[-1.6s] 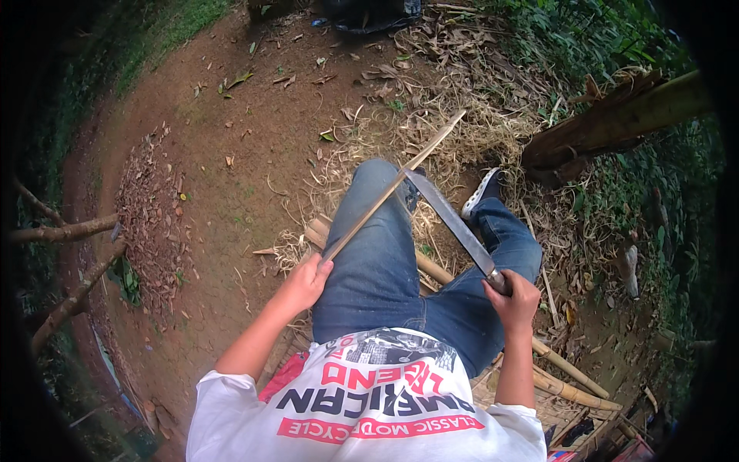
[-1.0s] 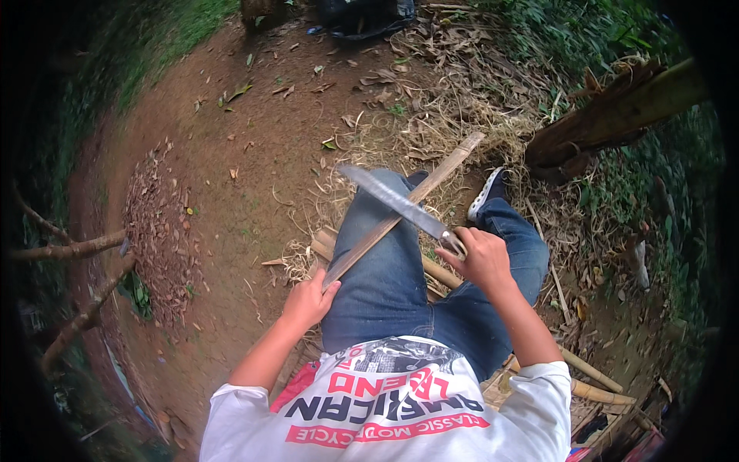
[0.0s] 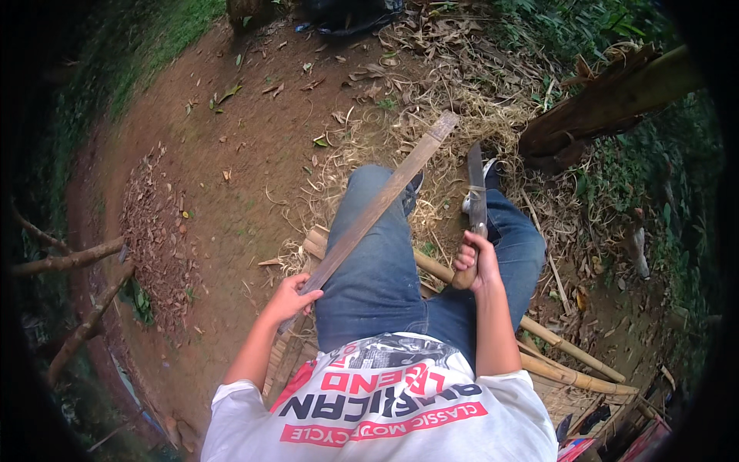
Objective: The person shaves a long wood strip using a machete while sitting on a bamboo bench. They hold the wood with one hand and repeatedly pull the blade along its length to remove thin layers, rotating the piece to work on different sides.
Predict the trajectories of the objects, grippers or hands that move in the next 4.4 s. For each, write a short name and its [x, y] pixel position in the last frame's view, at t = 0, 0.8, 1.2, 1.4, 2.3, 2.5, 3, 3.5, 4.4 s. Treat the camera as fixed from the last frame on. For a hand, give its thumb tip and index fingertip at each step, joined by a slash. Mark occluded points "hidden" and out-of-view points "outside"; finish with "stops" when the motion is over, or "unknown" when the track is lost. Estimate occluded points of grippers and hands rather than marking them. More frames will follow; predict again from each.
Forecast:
long flat bamboo strip: [367, 219] [352, 239] [351, 234] [352, 236] [358, 241] stops
machete with wooden handle: [477, 210] [489, 235] [464, 273] [486, 252] [467, 165] [456, 177] [454, 181] [454, 186] [422, 204]
left hand: [322, 294]/[316, 291] [317, 277]/[312, 277] [315, 280]/[302, 293] [313, 282]/[297, 293] [322, 279]/[301, 292] [324, 276]/[301, 288] [327, 276]/[308, 289] [331, 273]/[310, 286] [337, 272]/[321, 285]
right hand: [470, 229]/[471, 240] [492, 262]/[490, 278] [468, 315]/[467, 316] [464, 326]/[466, 317] [478, 223]/[478, 214] [475, 231]/[474, 220] [475, 235]/[473, 223] [473, 242]/[473, 231] [448, 262]/[445, 249]

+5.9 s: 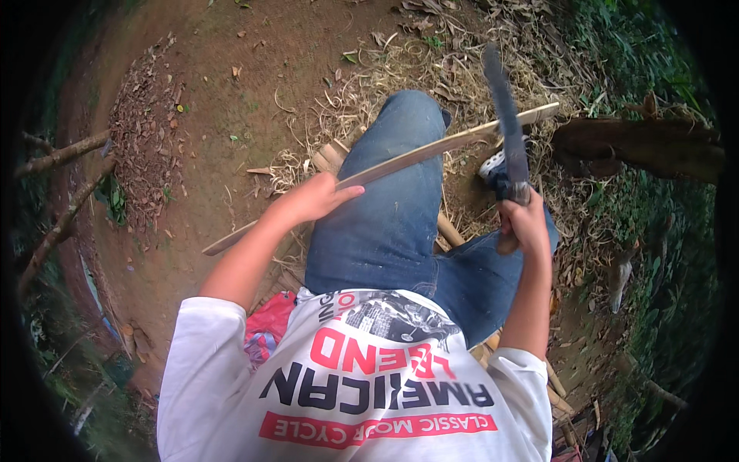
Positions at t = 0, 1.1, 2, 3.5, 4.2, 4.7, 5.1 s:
long flat bamboo strip: [379, 171] [379, 166] [378, 168] [404, 158] [407, 155] [418, 151] [425, 146]
machete with wooden handle: [514, 144] [423, 168] [425, 170] [482, 143] [472, 141] [401, 170] [391, 178]
left hand: [361, 192]/[332, 202] [356, 197]/[341, 191] [239, 248]/[231, 239] [272, 222]/[260, 216] [282, 217]/[273, 209] [296, 214]/[288, 203] [304, 209]/[296, 196]
right hand: [502, 205]/[502, 192] [438, 235]/[443, 224] [439, 240]/[443, 229] [473, 211]/[475, 200] [466, 204]/[467, 192] [433, 227]/[433, 211] [427, 231]/[427, 211]

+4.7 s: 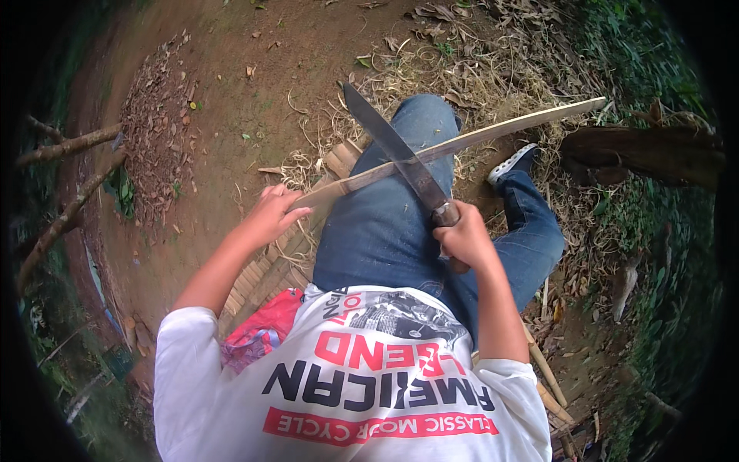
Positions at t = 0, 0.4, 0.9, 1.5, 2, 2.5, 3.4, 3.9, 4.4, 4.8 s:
long flat bamboo strip: [430, 154] [436, 149] [459, 140] [448, 95] [388, 127] [383, 174] [386, 184] [383, 185] [397, 175] [398, 172]
machete with wooden handle: [412, 171] [402, 178] [528, 188] [542, 201] [500, 194] [519, 214] [541, 180] [380, 178] [422, 148] [446, 124]
left hand: [308, 210]/[300, 200] [316, 206]/[308, 193] [338, 197]/[330, 187] [426, 202]/[436, 210] [433, 220]/[438, 214] [439, 266]/[447, 255] [325, 212]/[321, 198] [335, 222]/[329, 214] [340, 218]/[338, 207] [346, 212]/[345, 203]
right hand: [442, 228]/[443, 213] [436, 232]/[436, 212] [493, 237]/[501, 237] [484, 255]/[491, 254] [447, 278]/[458, 266] [479, 285]/[493, 276] [517, 250]/[527, 253] [423, 223]/[435, 217] [447, 204]/[452, 199] [469, 196]/[473, 188]

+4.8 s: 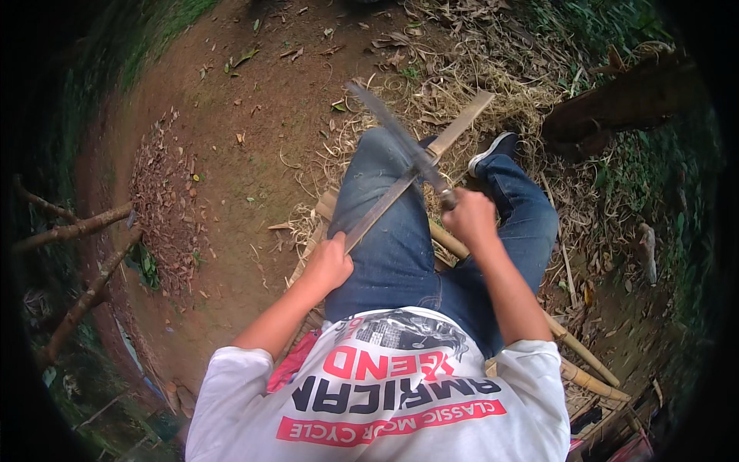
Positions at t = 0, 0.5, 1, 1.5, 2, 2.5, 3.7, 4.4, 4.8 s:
long flat bamboo strip: [381, 206] [392, 203] [394, 200] [397, 193] [409, 190] [405, 191] [387, 196] stops
machete with wooden handle: [412, 150] [481, 154] [509, 148] [402, 171] [525, 122] [428, 152] [441, 148] [442, 148] [457, 145]
left hand: [342, 252]/[340, 245] [339, 254]/[338, 247] [339, 252]/[340, 247] [338, 250]/[335, 250] [343, 254]/[334, 251] [359, 243]/[335, 236] [367, 223]/[337, 234] stops
right hand: [450, 210]/[454, 201] [510, 200]/[512, 196] [490, 193]/[484, 212] [437, 201]/[465, 202] [527, 160]/[516, 193] [443, 198]/[454, 213] [466, 176]/[493, 183] [473, 176]/[497, 179] [493, 173]/[516, 175]

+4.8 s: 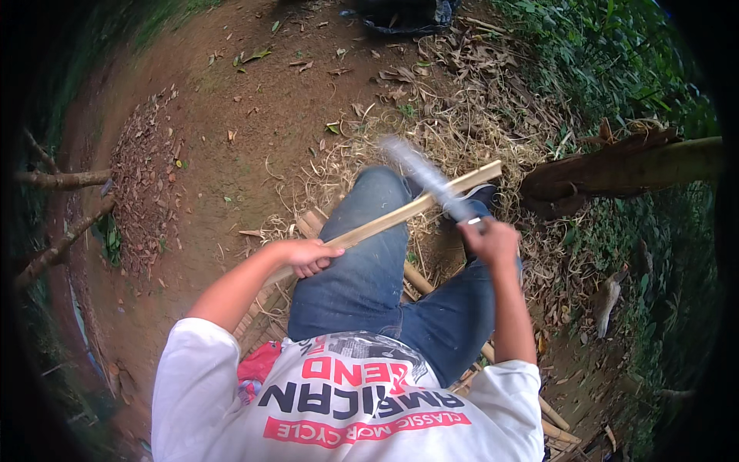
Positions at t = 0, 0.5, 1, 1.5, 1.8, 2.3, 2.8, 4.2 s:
long flat bamboo strip: [371, 229] [383, 210] [367, 228] [356, 241] [358, 238] [352, 234] [353, 242] [372, 235]
machete with wooden handle: [441, 191] [499, 211] [478, 212] [404, 220] [424, 221] [423, 215] [440, 202] [432, 228]
left hand: [344, 251]/[312, 256] [336, 237]/[306, 255] [319, 259]/[306, 255] [315, 269]/[295, 260] [312, 269]/[301, 261] [307, 262]/[294, 259] [315, 263]/[293, 253] [326, 257]/[301, 254]
right hand: [470, 221]/[490, 227] [490, 253]/[485, 275] [463, 263]/[451, 287] [414, 268]/[426, 273] [428, 268]/[435, 276] [425, 263]/[422, 275] [429, 248]/[425, 264] [434, 277]/[437, 291]

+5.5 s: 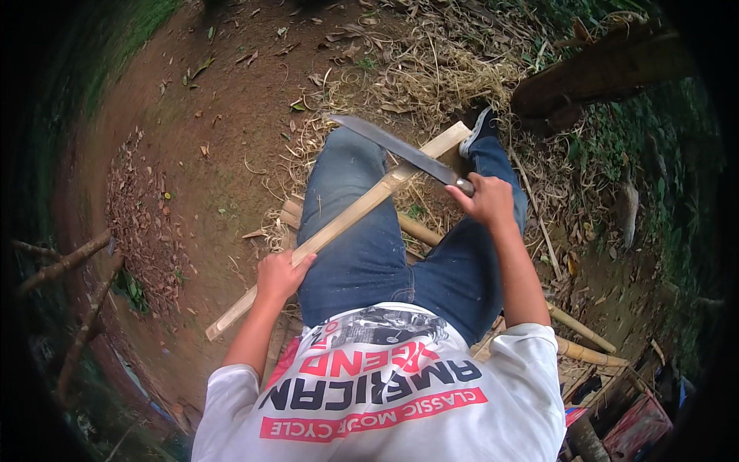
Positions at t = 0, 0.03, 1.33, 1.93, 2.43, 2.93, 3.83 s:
long flat bamboo strip: [341, 223] [341, 224] [337, 220] [337, 216] [321, 248] [328, 260] [330, 251]
machete with wooden handle: [416, 157] [422, 157] [397, 167] [588, 171] [350, 177] [383, 172] [362, 184]
left hand: [315, 257]/[292, 264] [316, 257]/[292, 264] [313, 254]/[295, 263] [310, 262]/[293, 271] [295, 296]/[281, 303] [310, 298]/[293, 309] [310, 297]/[294, 308]
right hand: [448, 189]/[473, 192] [453, 190]/[479, 192] [434, 192]/[464, 190] [582, 208]/[582, 215] [387, 205]/[419, 204] [424, 193]/[455, 184] [405, 205]/[434, 191]

